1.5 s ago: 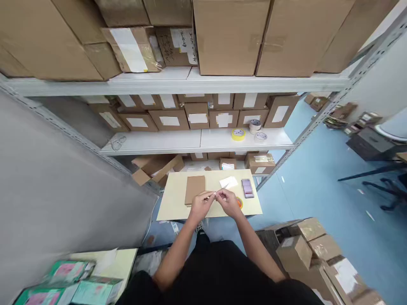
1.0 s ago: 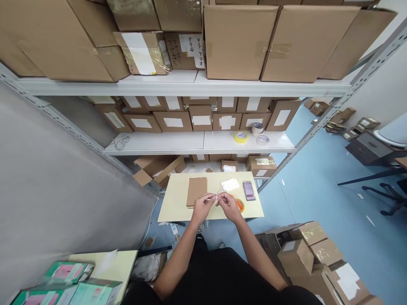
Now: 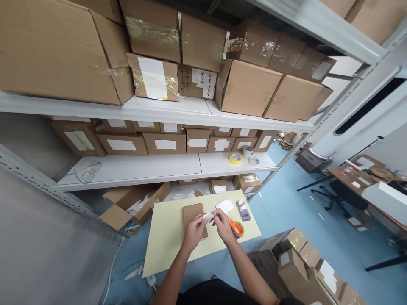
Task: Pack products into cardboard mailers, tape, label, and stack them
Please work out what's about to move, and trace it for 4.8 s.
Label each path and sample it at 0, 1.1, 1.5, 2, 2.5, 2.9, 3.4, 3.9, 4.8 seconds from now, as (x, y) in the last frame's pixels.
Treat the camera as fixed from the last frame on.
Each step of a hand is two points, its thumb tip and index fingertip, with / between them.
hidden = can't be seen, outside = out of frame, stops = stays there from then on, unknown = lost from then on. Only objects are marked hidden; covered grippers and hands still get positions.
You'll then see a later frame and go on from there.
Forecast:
white shipping label: (208, 218) (115, 230) (139, 233) (185, 219) (196, 222) (196, 222) (196, 222) (191, 221) hidden
white label backing paper: hidden (142, 203) (140, 216) hidden hidden hidden hidden hidden hidden
brown cardboard mailer: (194, 219) (194, 219) (194, 219) (194, 219) (194, 219) (194, 219) (194, 219) (192, 222) (228, 219)
left hand: (209, 219)/(212, 215) (109, 233)/(118, 235) (141, 230)/(145, 227) (180, 227)/(178, 229) (192, 229)/(191, 231) (193, 231)/(193, 231) (195, 229)/(191, 221) (198, 227)/(192, 215) (225, 228)/(222, 215)
right hand: (213, 214)/(213, 218) (144, 203)/(148, 201) (150, 219)/(149, 226) (189, 224)/(190, 227) (203, 226)/(207, 216) (204, 228)/(206, 218) (202, 228)/(206, 222) (206, 232)/(204, 232) (235, 234)/(234, 236)

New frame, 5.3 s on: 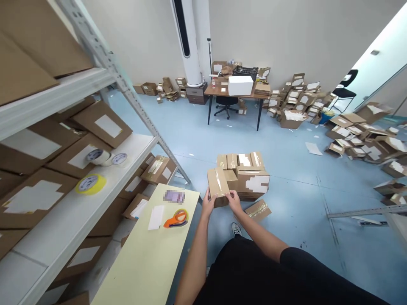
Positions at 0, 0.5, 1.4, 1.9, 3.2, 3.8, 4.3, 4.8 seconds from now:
brown cardboard mailer: (218, 186) (232, 174) (230, 180) stops
orange tape dispenser: (177, 219) (177, 219) (177, 219) (177, 219) (170, 230) (136, 262) (121, 294) (113, 273)
left hand: (215, 193)/(209, 185) (226, 166)/(221, 163) (187, 198)/(181, 193) (109, 298)/(104, 290) (151, 274)/(153, 268) outside outside outside

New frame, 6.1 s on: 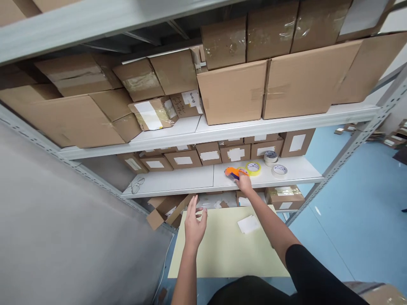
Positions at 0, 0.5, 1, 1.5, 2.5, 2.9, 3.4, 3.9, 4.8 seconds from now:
green and pink product box: hidden hidden outside outside outside outside outside outside (202, 239)
left hand: (204, 208)/(198, 195) (196, 218)/(192, 206) (158, 275)/(156, 263) outside outside outside outside outside (203, 252)/(197, 234)
right hand: (235, 179)/(237, 174) (231, 183)/(229, 174) (194, 240)/(189, 234) outside outside outside outside outside (209, 248)/(207, 236)

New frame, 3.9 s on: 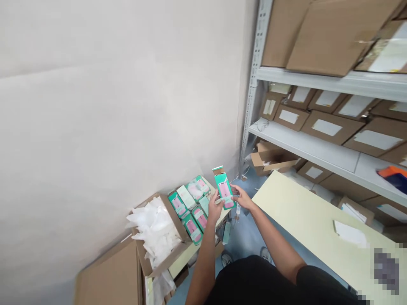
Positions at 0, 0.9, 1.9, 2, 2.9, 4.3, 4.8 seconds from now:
green and pink product box: (224, 190) (309, 197) (300, 196) stops
left hand: (224, 200)/(218, 188) (305, 205)/(302, 190) (298, 195)/(303, 192) (300, 196)/(303, 191) (302, 194)/(300, 184) (295, 202)/(303, 192) (295, 202)/(303, 193)
right hand: (232, 199)/(228, 186) (315, 208)/(315, 199) (297, 205)/(304, 198) (298, 205)/(305, 199) (302, 203)/(308, 196) (296, 200)/(302, 196) (301, 197)/(307, 193)

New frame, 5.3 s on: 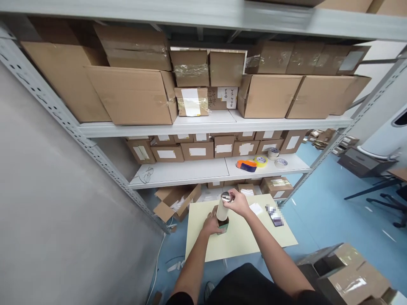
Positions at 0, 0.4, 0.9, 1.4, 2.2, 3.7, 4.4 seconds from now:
white tumbler with metal rim: (223, 207) (223, 207) (223, 197) (225, 195) (225, 195) (223, 212) (223, 221)
left hand: (223, 234)/(221, 209) (227, 211)/(218, 192) (225, 194)/(205, 179) (228, 188)/(206, 174) (228, 190)/(211, 175) (226, 216)/(222, 207) (219, 216)/(217, 214)
right hand: (225, 202)/(228, 196) (223, 196)/(228, 195) (224, 212)/(226, 188) (227, 210)/(231, 185) (226, 211)/(232, 184) (227, 218)/(232, 222) (228, 220)/(229, 219)

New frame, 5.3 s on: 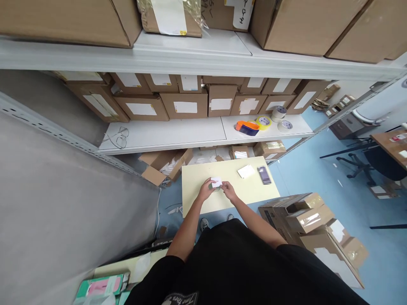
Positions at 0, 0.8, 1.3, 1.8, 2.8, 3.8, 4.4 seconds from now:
orange tape dispenser: (247, 128) (247, 128) (247, 128) (247, 128) (243, 135) (257, 187) (265, 191)
green and pink product box: (216, 185) (211, 182) (194, 173) stops
left hand: (216, 189)/(216, 183) (210, 185)/(207, 178) (192, 173)/(189, 169) unknown
right hand: (220, 185)/(221, 184) (214, 184)/(213, 182) (194, 173)/(196, 172) (227, 171)/(227, 163) (247, 144)/(246, 140) (262, 193)/(259, 191) (256, 193)/(253, 184)

